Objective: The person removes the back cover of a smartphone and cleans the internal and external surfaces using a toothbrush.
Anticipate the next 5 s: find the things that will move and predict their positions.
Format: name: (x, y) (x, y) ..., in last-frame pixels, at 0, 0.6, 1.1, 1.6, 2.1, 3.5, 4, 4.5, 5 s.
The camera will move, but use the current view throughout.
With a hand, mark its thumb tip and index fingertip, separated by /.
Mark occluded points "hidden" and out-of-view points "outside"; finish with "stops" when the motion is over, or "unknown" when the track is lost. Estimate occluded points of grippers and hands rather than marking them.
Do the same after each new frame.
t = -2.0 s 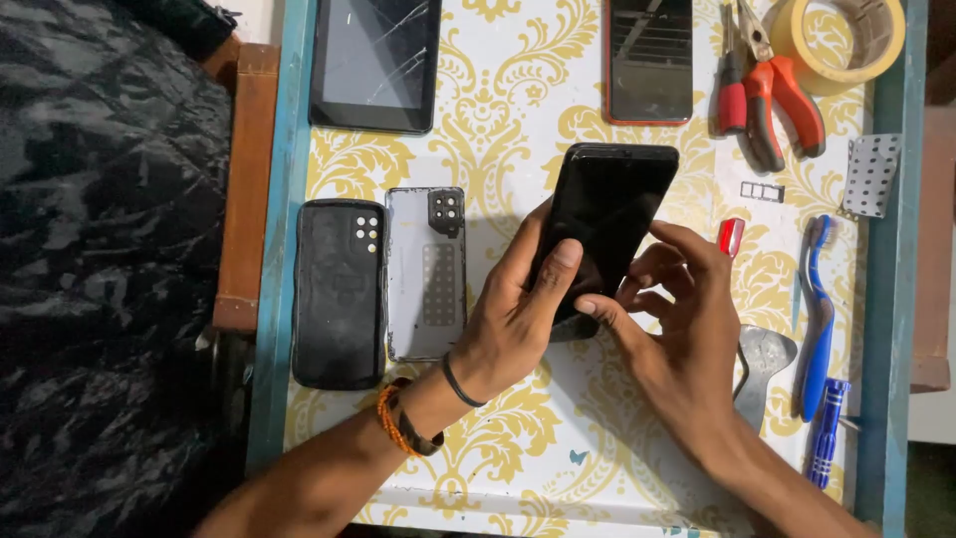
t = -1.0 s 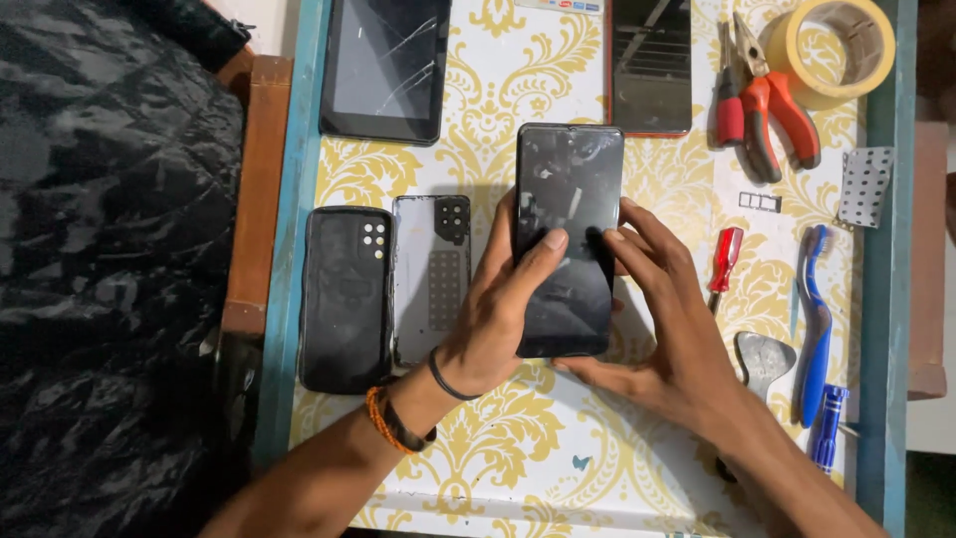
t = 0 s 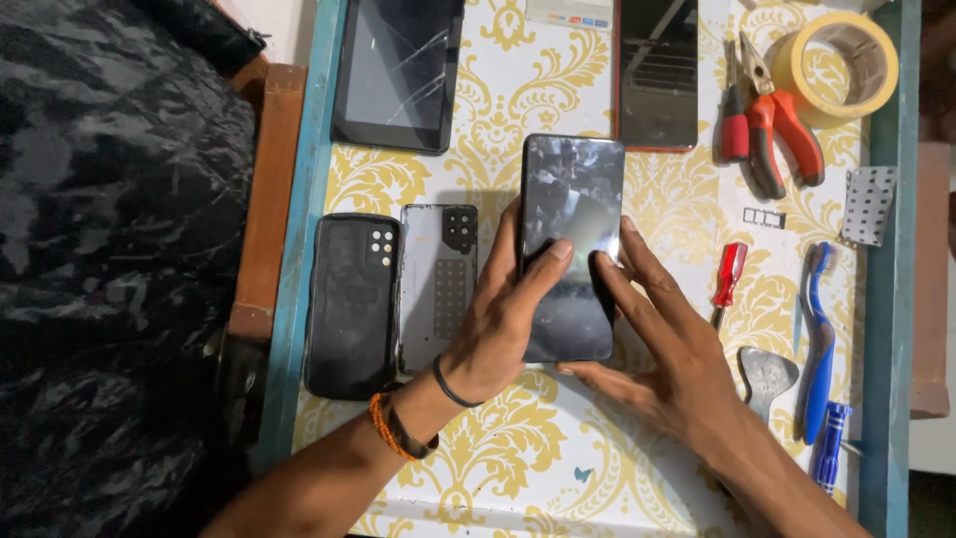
black smartphone: (571, 247) (575, 239) (635, 298) (618, 313) (594, 339) (692, 209) (701, 230) (627, 266) (620, 287)
left hand: (563, 244)/(565, 189) (562, 242)/(571, 191) (618, 318)/(642, 263) (608, 301)/(606, 303) (581, 266)/(602, 266) (609, 302)/(590, 285) (619, 316)/(604, 293) (575, 274)/(558, 276) (580, 278)/(566, 273)
right hand: (567, 373)/(601, 258) (566, 363)/(602, 258) (728, 276)/(715, 227) (691, 300)/(668, 263) (654, 316)/(633, 288) (628, 314)/(639, 289) (708, 282)/(682, 265) (666, 290)/(632, 250) (659, 290)/(641, 286)

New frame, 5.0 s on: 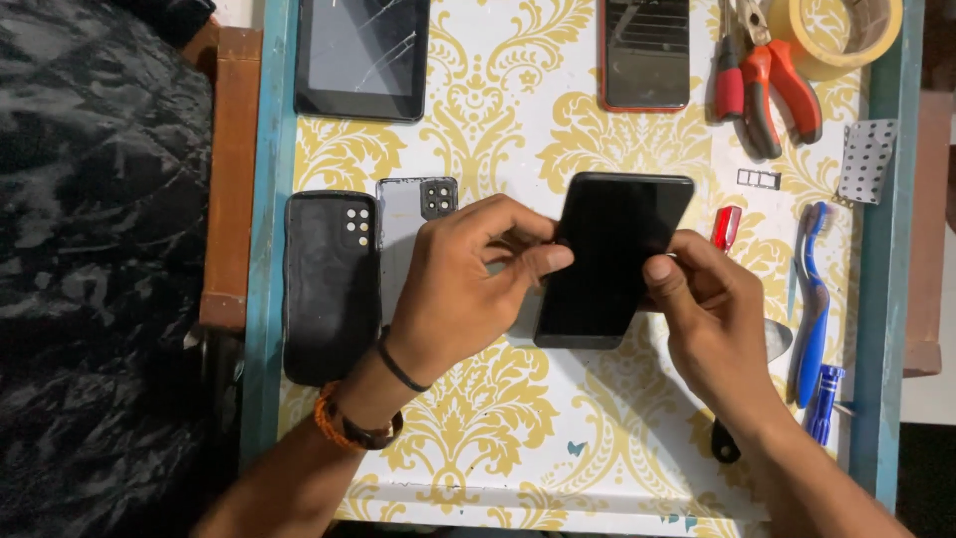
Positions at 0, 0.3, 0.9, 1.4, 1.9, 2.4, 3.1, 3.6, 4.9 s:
black smartphone: (609, 259) (611, 253) (608, 258) (603, 262) (604, 266) (598, 268) (606, 264) (613, 261) (662, 170)
left hand: (567, 250)/(552, 246) (581, 255)/(571, 218) (595, 270)/(564, 224) (545, 220)/(543, 248) (550, 230)/(558, 244) (567, 227)/(546, 250) (572, 252)/(552, 248) (594, 299)/(564, 238) (607, 301)/(596, 216)
right hand: (651, 260)/(632, 257) (659, 254)/(634, 247) (656, 256)/(630, 252) (648, 259)/(625, 255) (648, 261)/(624, 253) (644, 258)/(621, 240) (650, 254)/(626, 234) (658, 250)/(631, 232) (636, 280)/(656, 286)

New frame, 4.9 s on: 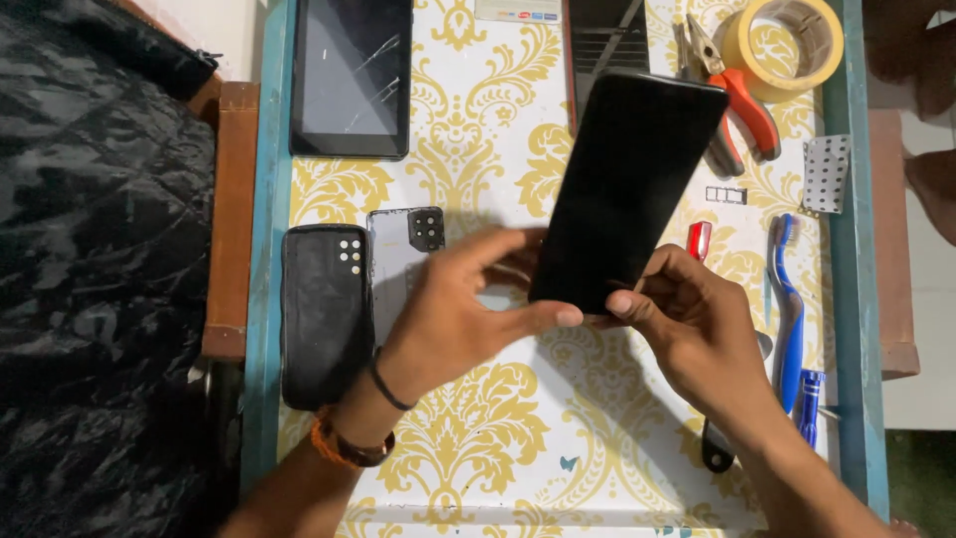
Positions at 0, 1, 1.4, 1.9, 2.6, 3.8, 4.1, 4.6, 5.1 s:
black smartphone: (621, 194) (580, 349) (565, 350) (581, 351) (580, 247) (577, 234) (592, 255) (550, 287) (564, 279)
left hand: (576, 317)/(564, 238) (577, 309)/(580, 271) (565, 305)/(550, 303) (573, 304)/(572, 290) (545, 277)/(541, 232) (528, 258)/(519, 261) (556, 283)/(544, 245) (520, 247)/(508, 293) (563, 322)/(532, 268)
right hand: (608, 296)/(627, 301) (642, 283)/(644, 314) (617, 294)/(618, 318) (643, 274)/(644, 308) (586, 306)/(576, 285) (592, 297)/(575, 272) (601, 290)/(603, 297) (561, 297)/(544, 294) (577, 289)/(560, 280)

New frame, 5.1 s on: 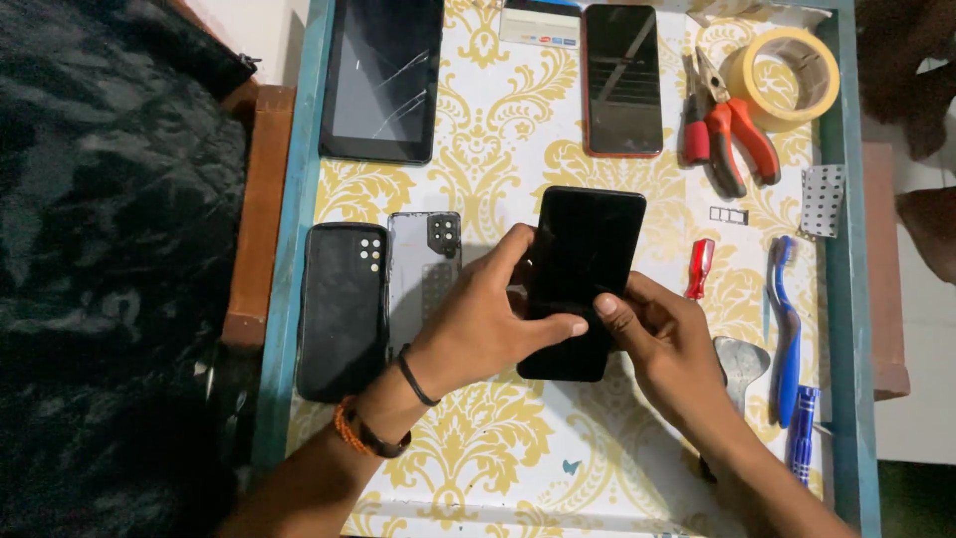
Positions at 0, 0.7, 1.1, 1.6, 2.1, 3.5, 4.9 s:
black smartphone: (580, 282) (569, 292) (557, 300) (570, 263) (490, 229) (457, 191) (602, 295)
navy phone back cover with grey inside: (423, 291) (423, 291) (423, 291) (423, 291) (423, 291) (581, 286) (644, 312)
left hand: (578, 322)/(549, 271) (528, 225)/(516, 205) (520, 226)/(548, 217) (600, 320)/(558, 219) (466, 207)/(538, 219) (480, 215)/(488, 166) (593, 284)/(614, 248)
right hand: (592, 293)/(575, 284) (603, 312)/(593, 308) (579, 313)/(623, 350) (613, 283)/(624, 335) (596, 289)/(576, 276) (659, 235)/(662, 214) (687, 255)/(686, 238)

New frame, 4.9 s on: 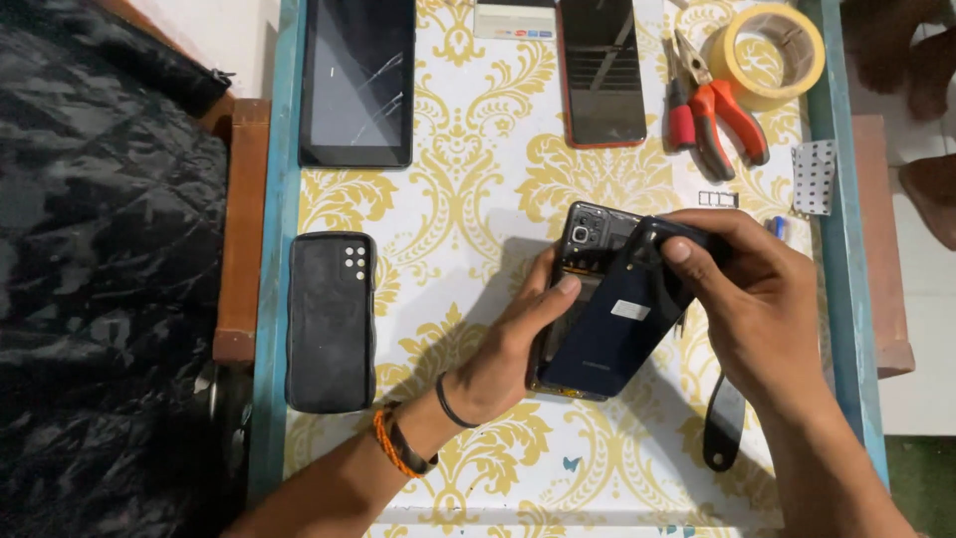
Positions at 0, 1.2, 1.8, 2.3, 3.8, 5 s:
navy phone back cover with grey inside: (624, 308) (605, 312) (601, 311) (601, 311) (614, 286) (602, 287)
left hand: (574, 281)/(597, 242) (578, 282)/(605, 241) (576, 282)/(604, 241) (580, 285)/(603, 242) (605, 323)/(592, 241) (586, 312)/(577, 282)
right hand: (670, 245)/(669, 227) (641, 249)/(638, 231) (642, 248)/(637, 232) (642, 251)/(639, 232) (669, 242)/(640, 230) (660, 244)/(649, 254)

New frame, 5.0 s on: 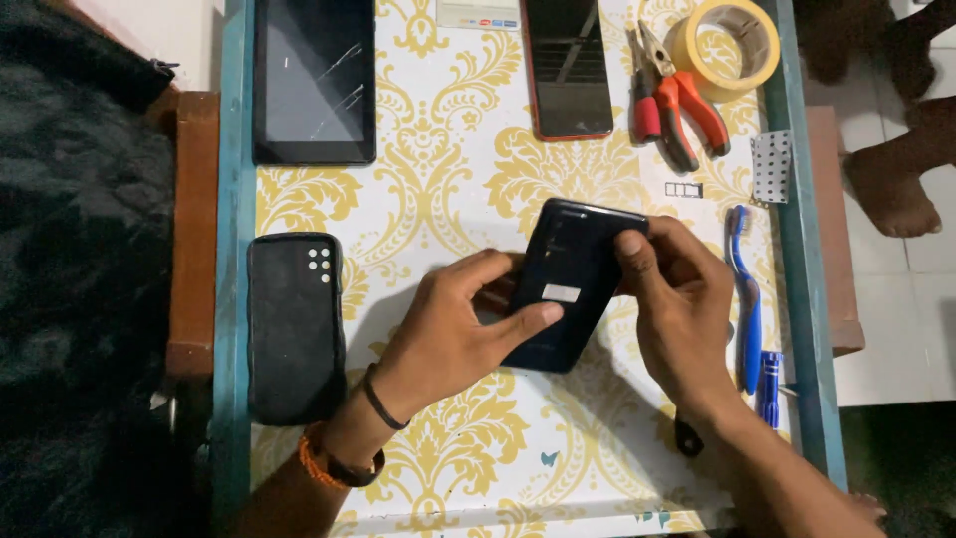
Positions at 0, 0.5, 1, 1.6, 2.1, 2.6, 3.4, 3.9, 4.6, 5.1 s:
black smartphone: (572, 282) (523, 221) (549, 191) (543, 198) (535, 226) (549, 239) (543, 269) (540, 258) (545, 264) (561, 217)
navy phone back cover with grey inside: (571, 285) (523, 223) (549, 191) (543, 198) (535, 226) (549, 239) (543, 269) (540, 258) (545, 264) (561, 217)
left hand: (557, 308)/(547, 277) (508, 252)/(503, 240) (509, 273)/(491, 273) (514, 276)/(506, 281) (508, 269)/(495, 283) (516, 274)/(494, 292) (513, 268)/(491, 287) (504, 255)/(490, 278) (506, 258)/(495, 282) (533, 296)/(520, 294)
right hand: (627, 236)/(617, 247) (527, 294)/(513, 288) (547, 263)/(530, 259) (574, 253)/(563, 284) (563, 268)/(560, 289) (579, 258)/(580, 290) (582, 252)/(578, 291) (570, 275)/(579, 320) (584, 276)/(584, 324) (587, 263)/(586, 315)

